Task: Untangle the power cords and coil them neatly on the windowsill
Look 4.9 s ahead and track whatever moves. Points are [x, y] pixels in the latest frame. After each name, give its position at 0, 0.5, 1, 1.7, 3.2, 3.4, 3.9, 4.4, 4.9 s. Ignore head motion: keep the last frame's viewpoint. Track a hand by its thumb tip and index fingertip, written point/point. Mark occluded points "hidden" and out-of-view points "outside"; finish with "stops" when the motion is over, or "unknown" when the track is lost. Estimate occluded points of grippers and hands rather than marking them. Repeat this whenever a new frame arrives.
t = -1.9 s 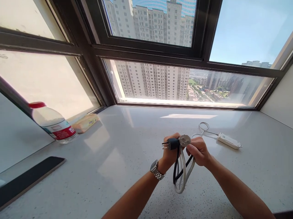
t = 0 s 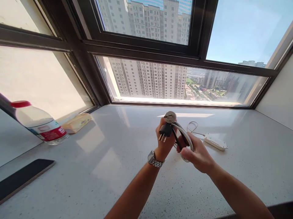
bundle of black and gray power cords: [179, 135] [175, 135] [176, 135] [179, 133] [188, 150] [188, 150] [193, 146] [190, 147] [179, 140]
left hand: [179, 125]/[173, 124] [178, 127]/[170, 124] [176, 123]/[169, 128] [169, 111]/[171, 120] [192, 130]/[193, 154] [185, 127]/[188, 150] [185, 144]/[192, 126] [196, 141]/[195, 131] [181, 122]/[175, 120]
right hand: [181, 151]/[178, 146] [189, 132]/[189, 143] [194, 123]/[187, 136] [193, 128]/[191, 135] [192, 121]/[193, 129] [194, 119]/[198, 129] [194, 119]/[201, 129] [191, 121]/[194, 128] [185, 129]/[187, 134]

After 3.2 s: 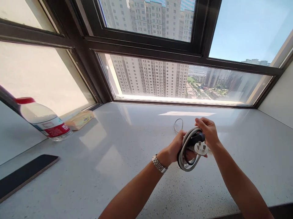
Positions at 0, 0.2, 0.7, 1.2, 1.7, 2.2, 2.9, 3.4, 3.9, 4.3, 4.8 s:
bundle of black and gray power cords: [190, 149] [190, 148] [195, 145] [191, 146] [180, 139] [184, 140] [179, 140] [177, 141] [169, 148] [168, 148] [163, 140]
cream rectangular power strip: [180, 150] [180, 150] [180, 150] [180, 150] [180, 150] [180, 150] [180, 150] [180, 150] [180, 150] [180, 150] [182, 140]
white power strip with thin cord: [212, 148] [212, 148] [212, 148] [212, 148] [212, 148] [212, 148] [212, 148] [212, 148] [212, 148] [212, 148] [202, 142]
left hand: [194, 129]/[194, 153] [187, 126]/[190, 149] [187, 142]/[194, 125] [197, 140]/[197, 130] [182, 121]/[176, 118] [181, 151]/[188, 127] [185, 122]/[179, 125] [181, 130]/[177, 123] [175, 132]/[168, 135] [166, 132]/[163, 134] [181, 153]/[187, 142]
right hand: [194, 120]/[195, 128] [196, 118]/[200, 128] [195, 118]/[202, 128] [193, 120]/[196, 127] [186, 128]/[189, 133] [186, 132]/[192, 136] [181, 137]/[185, 144] [179, 135]/[184, 137] [175, 138]/[176, 136] [175, 138]/[176, 135] [198, 135]/[200, 130]

